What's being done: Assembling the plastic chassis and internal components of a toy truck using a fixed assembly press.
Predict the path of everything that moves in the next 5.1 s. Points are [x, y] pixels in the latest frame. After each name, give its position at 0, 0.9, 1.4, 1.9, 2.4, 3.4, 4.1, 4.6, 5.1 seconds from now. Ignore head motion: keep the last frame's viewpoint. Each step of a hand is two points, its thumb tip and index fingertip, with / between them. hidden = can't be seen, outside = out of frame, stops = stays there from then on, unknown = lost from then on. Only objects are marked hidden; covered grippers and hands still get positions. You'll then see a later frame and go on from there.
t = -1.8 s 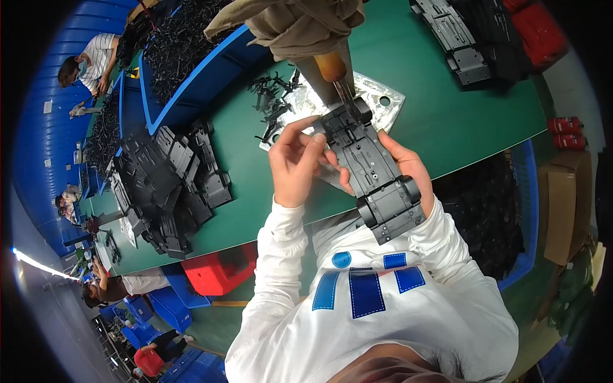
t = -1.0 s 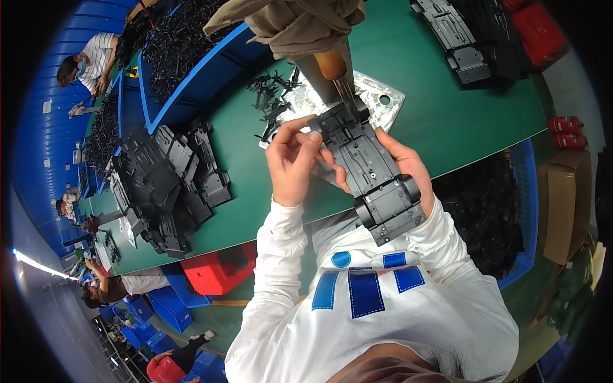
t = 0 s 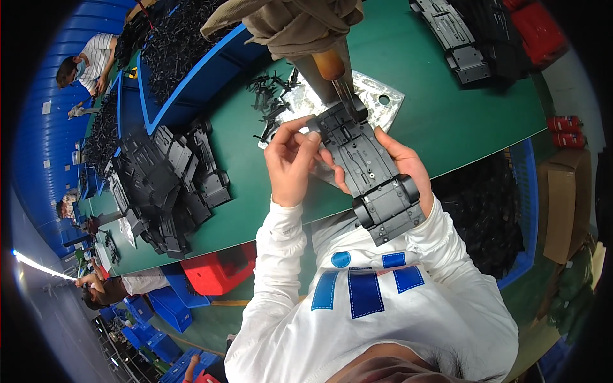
black plastic truck chassis: [366, 170] [367, 170] [367, 170] [373, 169] [388, 164] [391, 157] stops

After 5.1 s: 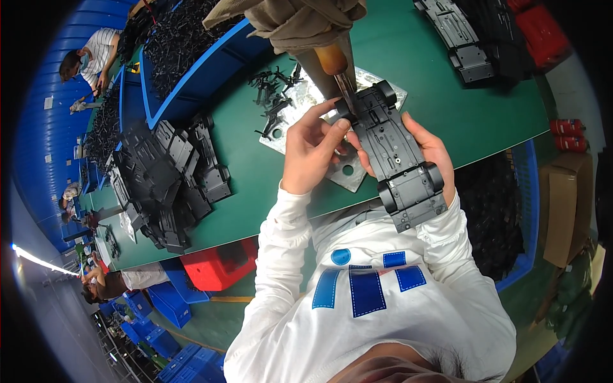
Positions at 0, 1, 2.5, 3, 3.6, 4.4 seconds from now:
black plastic truck chassis: [393, 152] [392, 152] [393, 152] [393, 152] [394, 153] [394, 167]
right hand: [405, 117]/[365, 120] [408, 115]/[364, 121] [407, 116]/[367, 119] [407, 116]/[368, 118] [407, 117]/[367, 120] [410, 133]/[372, 137]

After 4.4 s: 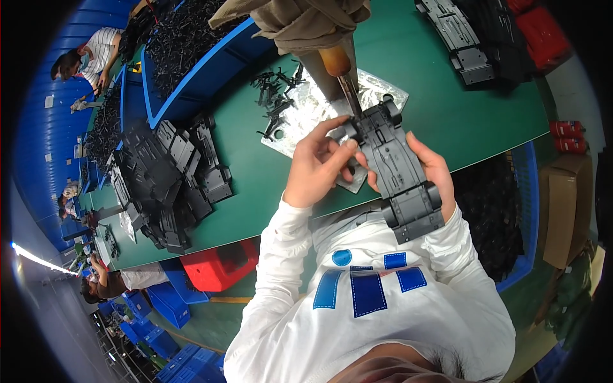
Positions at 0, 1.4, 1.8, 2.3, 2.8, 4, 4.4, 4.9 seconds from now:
black plastic truck chassis: [395, 168] [368, 202] [339, 194] [131, 194] [142, 178] hidden hidden hidden
black plastic truck chassis: [458, 34] [458, 34] [458, 34] [458, 34] [458, 34] [442, 4] [486, 142] [418, 202]
small black plastic axle part: hidden hidden hidden hidden hidden hidden [279, 134] [309, 168]
left hand: [354, 142]/[347, 121] [363, 238]/[324, 151] [363, 240]/[363, 199] [157, 208]/[145, 199] [131, 186]/[142, 189] [254, 137]/[241, 126] [285, 138]/[275, 132] [311, 178]/[304, 169]
right hand: [411, 134]/[374, 138] [376, 225]/[376, 184] [342, 219]/[339, 180] [387, 356]/[379, 353] outside [444, 17]/outside [500, 125]/[472, 79] [418, 198]/[408, 169]

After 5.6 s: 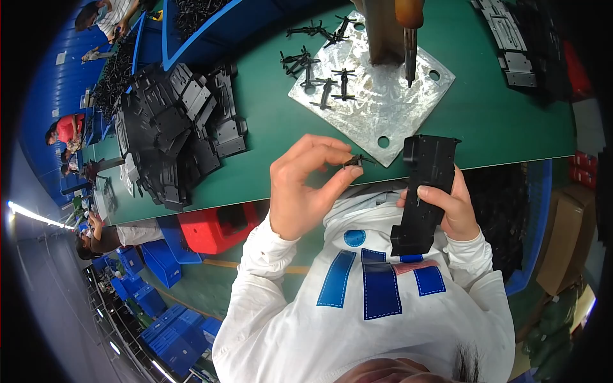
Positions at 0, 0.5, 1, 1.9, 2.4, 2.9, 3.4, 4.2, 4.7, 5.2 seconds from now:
black plastic truck chassis: [424, 195] [418, 193] [412, 194] [392, 205] [394, 206] [395, 203] [398, 202] [399, 202] [403, 197] [405, 195]
small black plastic axle part: [354, 161] [318, 141] [305, 153] [390, 187] [389, 187] [392, 189] [396, 191] [397, 187] stops
left hand: [353, 169]/[347, 158] [304, 144]/[310, 132] [304, 149]/[289, 149] [374, 190]/[383, 180] [370, 192]/[382, 182] [371, 194]/[389, 185] [375, 203]/[395, 189] [372, 203]/[397, 184] [380, 189]/[394, 181] [380, 191]/[394, 182]
right hand: [421, 190]/[417, 158] [414, 187]/[412, 159] [419, 182]/[407, 151] [388, 213]/[390, 158] [393, 214]/[390, 163] [397, 203]/[397, 167] [401, 203]/[405, 166] [402, 207]/[411, 161] [404, 206]/[415, 160] [402, 210]/[415, 164]

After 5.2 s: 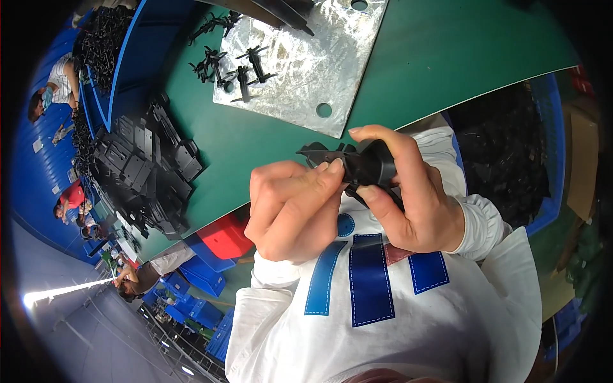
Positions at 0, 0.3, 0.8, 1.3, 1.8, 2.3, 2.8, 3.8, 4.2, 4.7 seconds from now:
black plastic truck chassis: [362, 172] [364, 172] [365, 172] [365, 173] [369, 181] [370, 188] [360, 182] [351, 173] [353, 179] [357, 183]
small black plastic axle part: [346, 166] [347, 167] [350, 170] [352, 173] [361, 189] [358, 195] [345, 177] [331, 181] [334, 188] [339, 194]
left hand: [335, 173]/[335, 166] [334, 172]/[336, 166] [336, 175]/[341, 170] [339, 181]/[342, 175] [366, 204]/[304, 149] [358, 206]/[312, 176] [345, 196]/[318, 171] [333, 184]/[303, 175] [335, 188]/[307, 183] [340, 194]/[316, 188]
right hand: [366, 191]/[360, 130] [366, 193]/[362, 125] [366, 192]/[360, 134] [360, 192]/[361, 134] [376, 194]/[376, 134] [375, 200]/[380, 135] [369, 181]/[363, 125] [354, 192]/[352, 133] [343, 206]/[351, 148] [348, 205]/[357, 152]

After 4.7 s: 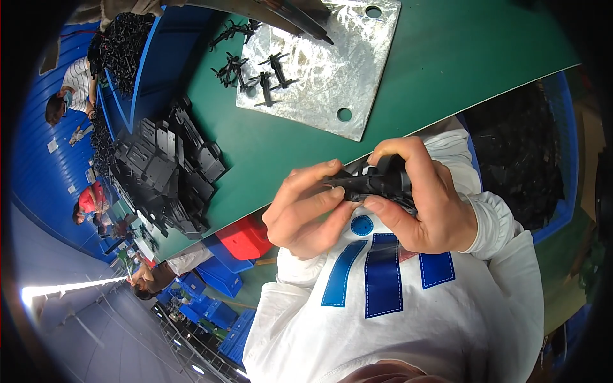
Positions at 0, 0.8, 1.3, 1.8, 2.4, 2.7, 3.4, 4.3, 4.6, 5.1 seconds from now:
black plastic truck chassis: [375, 184] [376, 192] [376, 193] [379, 191] [377, 195] [378, 196] [374, 198] [371, 200] [369, 203] [367, 205]
left hand: [360, 195]/[336, 188] [360, 204]/[335, 197] [361, 204]/[336, 195] [365, 203]/[366, 193] [361, 205]/[363, 199] [359, 206]/[361, 200] [355, 203]/[352, 202] [357, 211]/[360, 210] [352, 206]/[349, 206] [348, 208]/[342, 208]
right hand: [367, 205]/[375, 154] [367, 215]/[378, 163] [370, 212]/[381, 171] [368, 214]/[372, 170] [367, 217]/[371, 171] [365, 218]/[373, 171] [360, 221]/[369, 175] [358, 224]/[367, 178] [356, 226]/[365, 180] [351, 227]/[362, 185]

